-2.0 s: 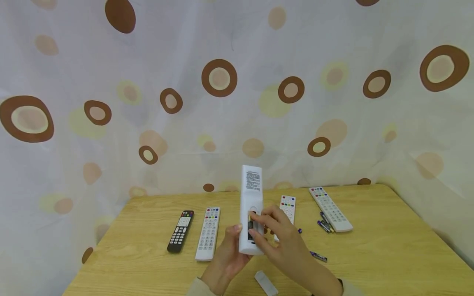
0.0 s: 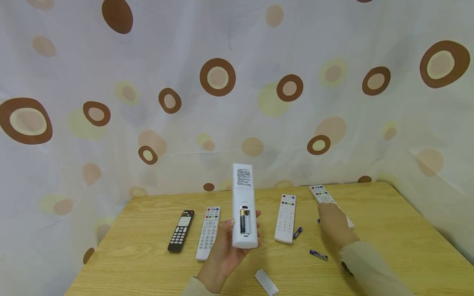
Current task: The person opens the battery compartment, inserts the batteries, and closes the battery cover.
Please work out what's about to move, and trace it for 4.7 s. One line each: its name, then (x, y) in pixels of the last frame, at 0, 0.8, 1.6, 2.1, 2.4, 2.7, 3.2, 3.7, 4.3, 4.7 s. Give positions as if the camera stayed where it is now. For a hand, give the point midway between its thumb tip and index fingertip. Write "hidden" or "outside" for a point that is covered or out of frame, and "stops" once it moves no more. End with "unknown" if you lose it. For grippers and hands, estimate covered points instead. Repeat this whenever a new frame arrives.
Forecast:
long white remote control: (244, 206) (245, 206) (245, 206) (249, 207) (252, 208) (254, 209) (256, 210) (253, 206) stops
black and gold battery: (242, 221) (243, 221) (243, 223) (248, 225) (251, 226) (252, 226) stops
black and gold battery: hidden hidden (291, 214) (278, 216) (267, 221) (259, 228) (262, 231) (262, 229) stops
left hand: (250, 210) (251, 211) (252, 211) (256, 213) (258, 217) stops

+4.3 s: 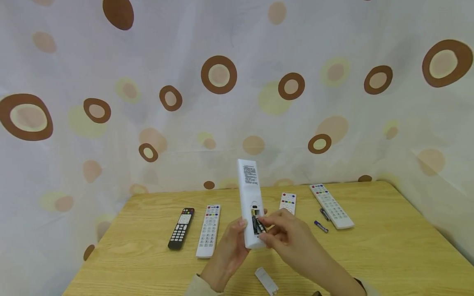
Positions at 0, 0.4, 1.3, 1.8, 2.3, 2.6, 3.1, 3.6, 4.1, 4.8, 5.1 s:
black and gold battery: (261, 225) (261, 223) (252, 220) (253, 219) (252, 220) (251, 220) (254, 223) (257, 218) hidden hidden hidden
white battery cover: (267, 280) (267, 280) (264, 279) (261, 270) (273, 261) (276, 247) (282, 216) (262, 225) stops
left hand: (261, 214) (261, 215) (252, 209) (252, 208) (252, 208) (252, 209) (255, 211) (259, 217) (260, 220) (262, 222) (264, 223)
right hand: (263, 225) (266, 219) (273, 284) (271, 290) (270, 289) (275, 267) (292, 209) (269, 212) (269, 212) (265, 214) (269, 204)

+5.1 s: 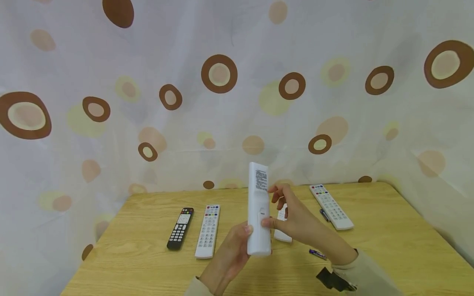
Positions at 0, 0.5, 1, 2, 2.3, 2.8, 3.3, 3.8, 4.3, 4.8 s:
long white remote control: (258, 209) (255, 209) (246, 217) (244, 230) stops
left hand: (264, 224) (262, 220) (253, 226) (253, 237) (252, 234) (256, 235) (268, 237) (289, 220) (292, 223) (289, 226)
right hand: (269, 205) (268, 216) (274, 230) (278, 241) (283, 245) (297, 224) (296, 211) (300, 207) (306, 208) (313, 211)

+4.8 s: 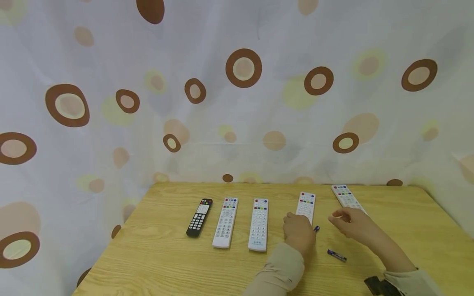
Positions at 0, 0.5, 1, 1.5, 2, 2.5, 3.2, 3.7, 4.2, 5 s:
shorter white remote control: (305, 212) (308, 209) (308, 200) (301, 200) (296, 198) (289, 195) (279, 189) (279, 188) (277, 185) (275, 183)
white battery cover: hidden hidden hidden (302, 219) (299, 218) (300, 213) (306, 222) (298, 266) (297, 278) (301, 279)
left hand: (307, 225) (310, 223) (310, 211) (300, 211) (299, 215) (295, 210) (281, 198) (280, 196) stops
right hand: (333, 213) (330, 213) (320, 208) (306, 216) (300, 220) (303, 210) (314, 219) (304, 265) (310, 285) (314, 276)

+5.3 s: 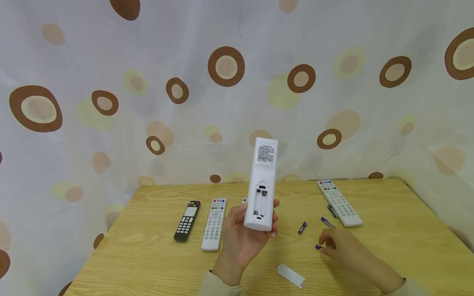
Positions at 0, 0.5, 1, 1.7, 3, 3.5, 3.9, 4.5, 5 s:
blue battery: (320, 248) (322, 249) (310, 237) (291, 214) (270, 211) (276, 199) (267, 206) (265, 209) (263, 203)
right hand: (321, 246) (326, 248) (314, 237) (293, 210) (278, 212) (278, 200) (273, 198) (270, 200) (283, 196)

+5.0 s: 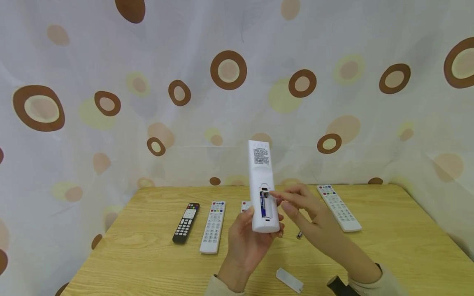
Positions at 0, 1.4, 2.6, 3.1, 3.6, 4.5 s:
blue battery: (300, 234) (293, 241) (287, 207) (288, 207) (288, 205) (282, 204)
right hand: (283, 198) (296, 236) (292, 199) (294, 202) stops

